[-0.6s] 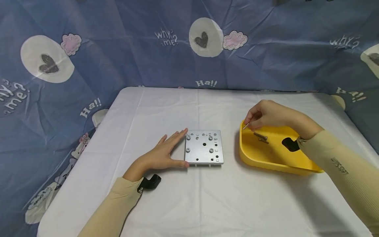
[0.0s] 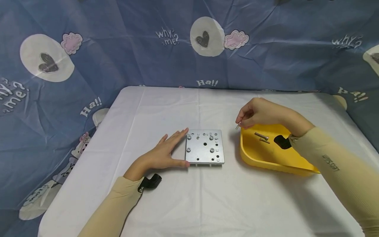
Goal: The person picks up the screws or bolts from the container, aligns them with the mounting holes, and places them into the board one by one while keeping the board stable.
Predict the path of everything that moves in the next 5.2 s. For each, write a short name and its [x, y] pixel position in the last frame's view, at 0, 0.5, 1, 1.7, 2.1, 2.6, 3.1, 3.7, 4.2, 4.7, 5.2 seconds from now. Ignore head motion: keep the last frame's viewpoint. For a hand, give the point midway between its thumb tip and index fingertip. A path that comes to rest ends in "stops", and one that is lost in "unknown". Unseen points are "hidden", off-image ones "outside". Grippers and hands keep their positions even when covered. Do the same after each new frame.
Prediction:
small silver screw: [237, 126] [229, 130] [223, 134] [218, 140] [216, 141] stops
right hand: [235, 126] [227, 129] [220, 135] [217, 139] [215, 141] [214, 142] [215, 143] [216, 143] [222, 139] [230, 135] [236, 134]

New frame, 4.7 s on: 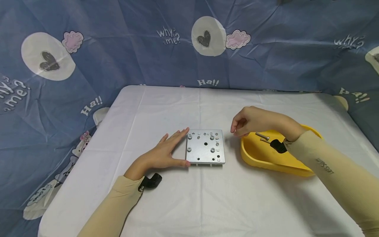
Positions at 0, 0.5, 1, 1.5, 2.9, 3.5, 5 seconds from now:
small silver screw: [265, 141] [265, 141] [265, 141] hidden hidden hidden [273, 143]
right hand: [231, 135] [237, 134] [247, 135] [256, 141] [263, 149] [266, 148] [276, 146]

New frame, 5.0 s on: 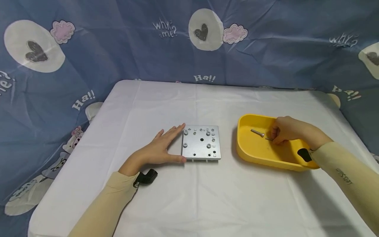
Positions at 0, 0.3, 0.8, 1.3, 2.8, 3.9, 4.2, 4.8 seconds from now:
small silver screw: [268, 139] [267, 138] [268, 140] [268, 138] [266, 133] [254, 133] [245, 136] [230, 141]
right hand: [271, 142] [270, 141] [270, 142] [270, 142] [266, 134] [254, 131] [244, 134] [227, 139]

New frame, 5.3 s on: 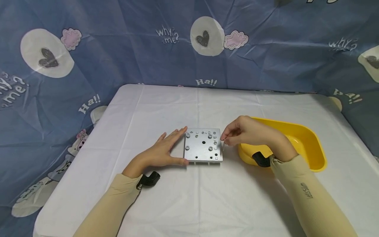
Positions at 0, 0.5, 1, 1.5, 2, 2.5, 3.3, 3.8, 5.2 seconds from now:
small silver screw: [224, 145] [221, 148] [219, 150] [216, 151] [216, 152] stops
right hand: [222, 143] [219, 144] [218, 147] [215, 148] [213, 149] [212, 149] [212, 151] [213, 153] [221, 144]

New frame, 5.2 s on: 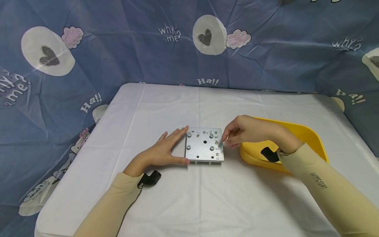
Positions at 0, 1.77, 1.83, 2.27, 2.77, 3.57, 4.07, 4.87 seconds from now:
right hand: [223, 144] [249, 133] [250, 133] [253, 133] [257, 133] [260, 139] [259, 140] [261, 142]

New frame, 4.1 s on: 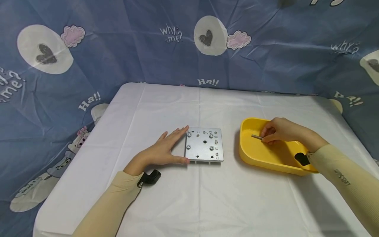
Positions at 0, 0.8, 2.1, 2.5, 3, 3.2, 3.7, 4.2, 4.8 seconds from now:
large silver bolt: [258, 137] [259, 140] [259, 141] [258, 138] [254, 134] [252, 132] [244, 128] [234, 126] [221, 126]
right hand: [259, 140] [260, 143] [261, 145] [258, 142] [256, 135] [253, 133] [246, 128] [235, 125] [223, 124]

